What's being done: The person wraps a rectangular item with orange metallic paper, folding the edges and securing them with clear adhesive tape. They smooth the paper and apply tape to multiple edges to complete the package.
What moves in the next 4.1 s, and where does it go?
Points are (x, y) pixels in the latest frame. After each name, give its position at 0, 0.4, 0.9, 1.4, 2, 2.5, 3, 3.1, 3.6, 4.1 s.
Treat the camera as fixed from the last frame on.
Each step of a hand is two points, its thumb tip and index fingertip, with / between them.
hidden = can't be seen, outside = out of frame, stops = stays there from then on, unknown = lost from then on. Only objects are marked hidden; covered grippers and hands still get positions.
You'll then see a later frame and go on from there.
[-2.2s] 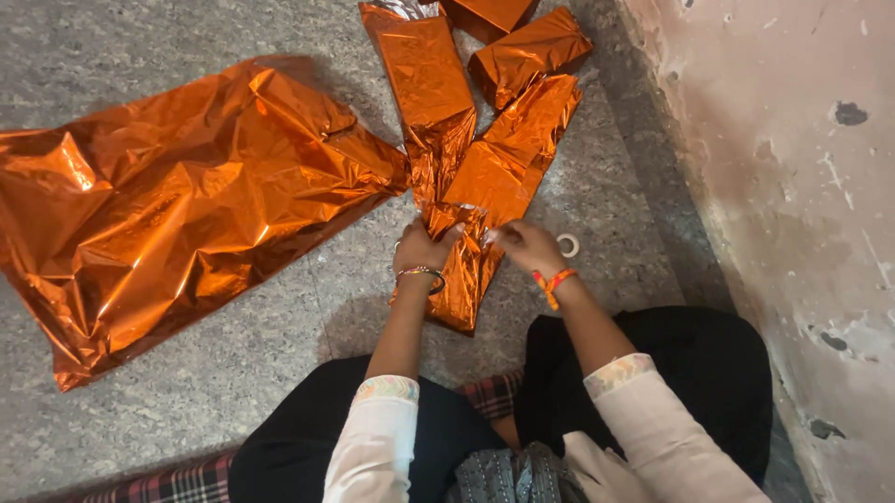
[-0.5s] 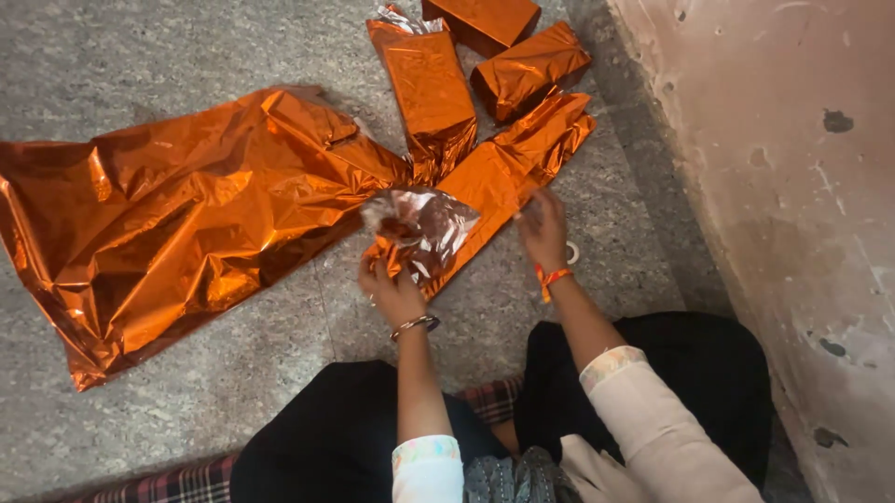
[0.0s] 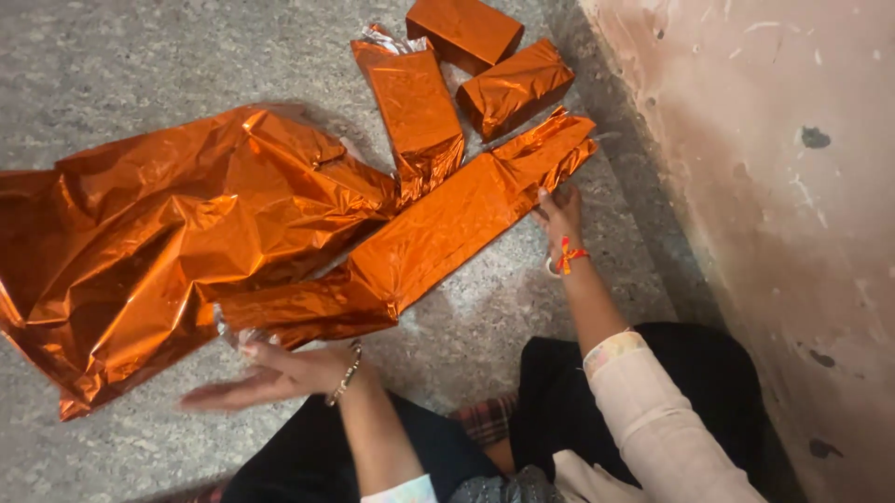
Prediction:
flat rectangular package in orange foil: (441, 228) (459, 217) (439, 248) (417, 260) (397, 276) (405, 272) (409, 264) (414, 256) (401, 245) (395, 244)
left hand: (257, 354)/(194, 406) (465, 298)/(442, 246) (426, 298)/(390, 276) (476, 294)/(459, 246) (467, 271)/(452, 251) (467, 289)/(472, 268) (477, 308)/(484, 295) (478, 312)/(486, 303) (422, 300)/(433, 282) (412, 290)/(408, 286)
right hand: (540, 192)/(568, 181) (541, 181)/(550, 172) (505, 222)/(513, 204) (497, 233)/(486, 236) (468, 265)/(451, 254) (502, 242)/(500, 204) (506, 265)/(494, 244) (507, 267)/(505, 249) (480, 292)/(479, 286) (463, 284)/(470, 282)

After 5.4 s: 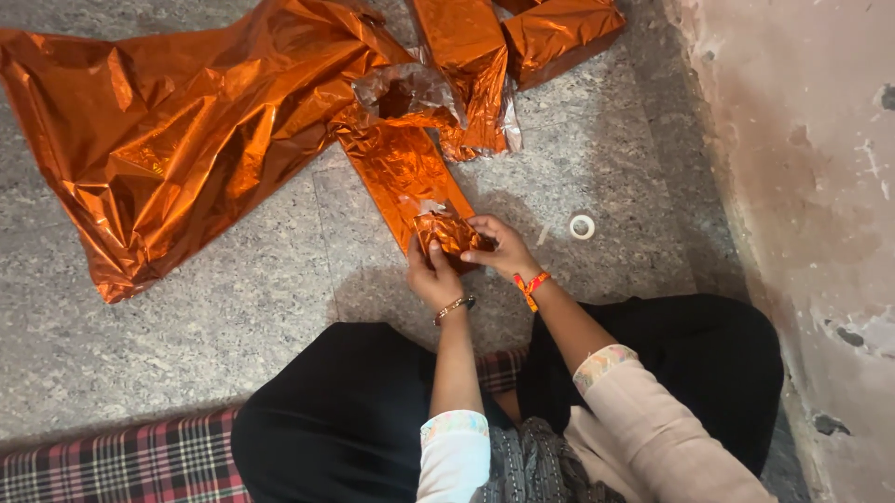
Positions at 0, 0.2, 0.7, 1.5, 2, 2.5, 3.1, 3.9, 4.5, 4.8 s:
left hand: (433, 244)/(419, 232) (435, 240)/(418, 227) (430, 231)/(414, 231) (443, 232)/(424, 212) (437, 228)/(417, 202) (440, 231)/(400, 191) (405, 211)/(356, 200) (423, 226)/(380, 232) (429, 234)/(422, 218) (422, 234)/(421, 230)
right hand: (465, 257)/(466, 224) (465, 253)/(466, 226) (462, 244)/(471, 219) (454, 239)/(436, 207) (442, 232)/(430, 204) (426, 212)/(419, 196) (442, 196)/(440, 162) (438, 219)/(445, 194) (447, 231)/(445, 217) (449, 232)/(446, 227)

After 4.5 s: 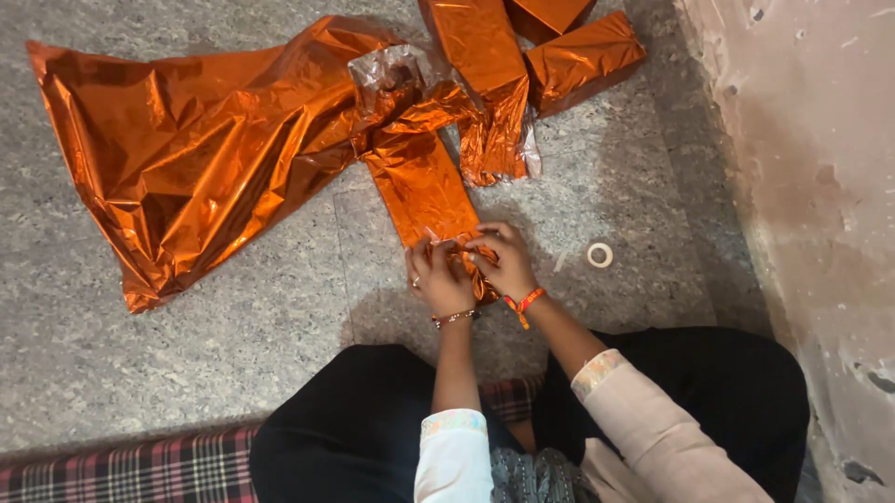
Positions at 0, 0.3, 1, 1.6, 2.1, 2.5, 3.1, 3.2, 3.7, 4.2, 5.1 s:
flat rectangular package in orange foil: (427, 210) (427, 209) (432, 215) (430, 214) (432, 216) (432, 217) (435, 226) (436, 220) (439, 225) stops
strip of clear tape: hidden hidden hidden hidden (599, 198) (590, 196) (604, 196) (618, 186) (516, 241) (476, 242) (465, 223)
left hand: (454, 259)/(449, 243) (448, 259)/(447, 255) (474, 270)/(464, 242) (488, 273)/(462, 241) (488, 274)/(463, 242) (488, 275)/(462, 243) (490, 273)/(463, 242) (489, 272)/(464, 241) (493, 273)/(470, 239) (498, 275)/(477, 244) (499, 277)/(479, 245)
right hand: (472, 257)/(471, 243) (475, 259)/(472, 253) (479, 251)/(474, 240) (633, 211)/(630, 200) (594, 216)/(591, 196) (585, 211)/(584, 191) (600, 195)/(600, 190) (602, 187)/(604, 183) (512, 247)/(513, 242) (480, 243)/(482, 235) (463, 235)/(470, 211)

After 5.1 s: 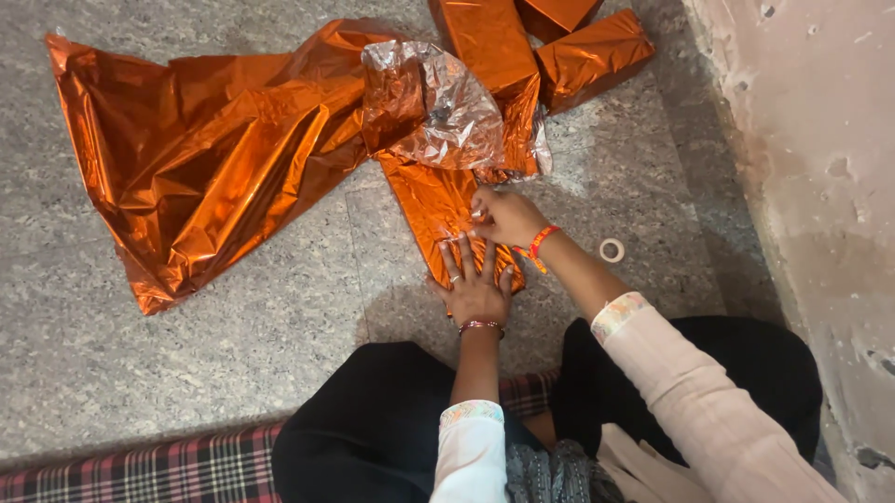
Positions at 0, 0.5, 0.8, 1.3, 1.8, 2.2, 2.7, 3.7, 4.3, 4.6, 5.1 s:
flat rectangular package in orange foil: (447, 224) (446, 222) (447, 219) (448, 218) (463, 235) (483, 225) (434, 198) (500, 213) (479, 217) (502, 211) (532, 207)
strip of clear tape: (474, 218) (471, 218) (472, 222) (473, 218) (483, 244) (499, 251) (470, 214) (572, 208) hidden hidden hidden
left hand: (510, 271)/(488, 240) (510, 271)/(487, 240) (509, 270)/(472, 236) (508, 265)/(474, 230) (475, 258)/(425, 252) (477, 245)/(439, 225) (450, 237)/(411, 223) (377, 228)/(363, 212) (374, 268)/(375, 260) (389, 266)/(383, 262) (541, 244)/(534, 210)
right hand: (473, 229)/(479, 206) (475, 228)/(474, 199) (476, 229)/(474, 188) (476, 194)/(485, 183) (502, 228)/(502, 213) (515, 227)/(511, 214) (559, 207)/(530, 198) (639, 189)/(646, 120) (501, 251)/(502, 191) (486, 287)/(466, 241) (501, 280)/(503, 240)

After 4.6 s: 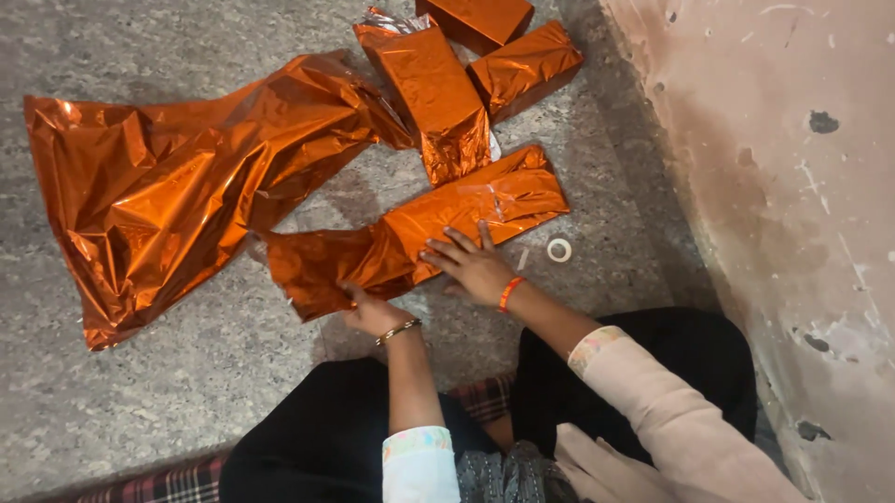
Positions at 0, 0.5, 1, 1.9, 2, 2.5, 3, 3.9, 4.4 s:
flat rectangular package in orange foil: (454, 221) (482, 215) (484, 223) (484, 237) (483, 237) (487, 234) (500, 210) (508, 215) (485, 226)
left hand: (347, 283)/(343, 279) (493, 250)/(484, 218) (422, 237)/(389, 228) (432, 246)/(430, 233) (431, 246)/(430, 231) (439, 235)/(444, 216) (508, 246)/(511, 242) (497, 241)/(484, 245) (482, 239)/(462, 235)
right hand: (445, 296)/(421, 252) (460, 288)/(459, 248) (470, 277)/(464, 256) (522, 238)/(515, 246) (519, 239)/(516, 248) (495, 264)/(495, 256) (501, 262)/(500, 253) (569, 193)/(566, 193) (517, 226)/(507, 232)

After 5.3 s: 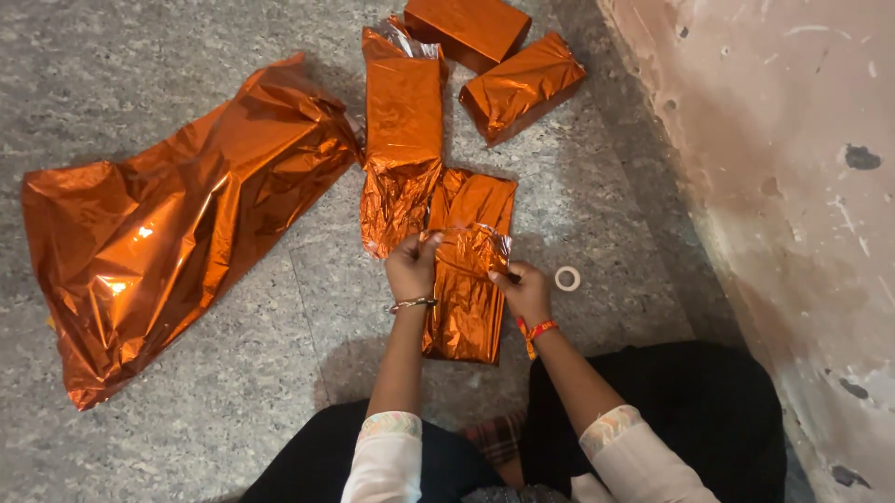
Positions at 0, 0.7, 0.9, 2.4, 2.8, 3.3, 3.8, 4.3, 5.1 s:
flat rectangular package in orange foil: (468, 265) (472, 254) (474, 267) (448, 266) (447, 275) (425, 271) (431, 271) (455, 286) (457, 296)
small roll of clear tape: (566, 278) (566, 278) (566, 278) (566, 278) (566, 278) (566, 278) (572, 274) (474, 257) (507, 281)
left hand: (437, 235)/(431, 247) (458, 255)/(442, 242) (451, 260)/(434, 259) (508, 312)/(481, 254) (492, 323)/(482, 267) (462, 309)/(465, 262) (481, 317)/(460, 263) (495, 340)/(488, 292) (495, 292)/(493, 255)
right hand: (491, 274)/(501, 275) (503, 256)/(514, 257) (504, 258)/(513, 258) (543, 245)/(552, 240) (494, 224)/(495, 192) (535, 261)/(526, 252) (572, 269)/(572, 259) (474, 248)/(468, 241) (516, 278)/(523, 253)

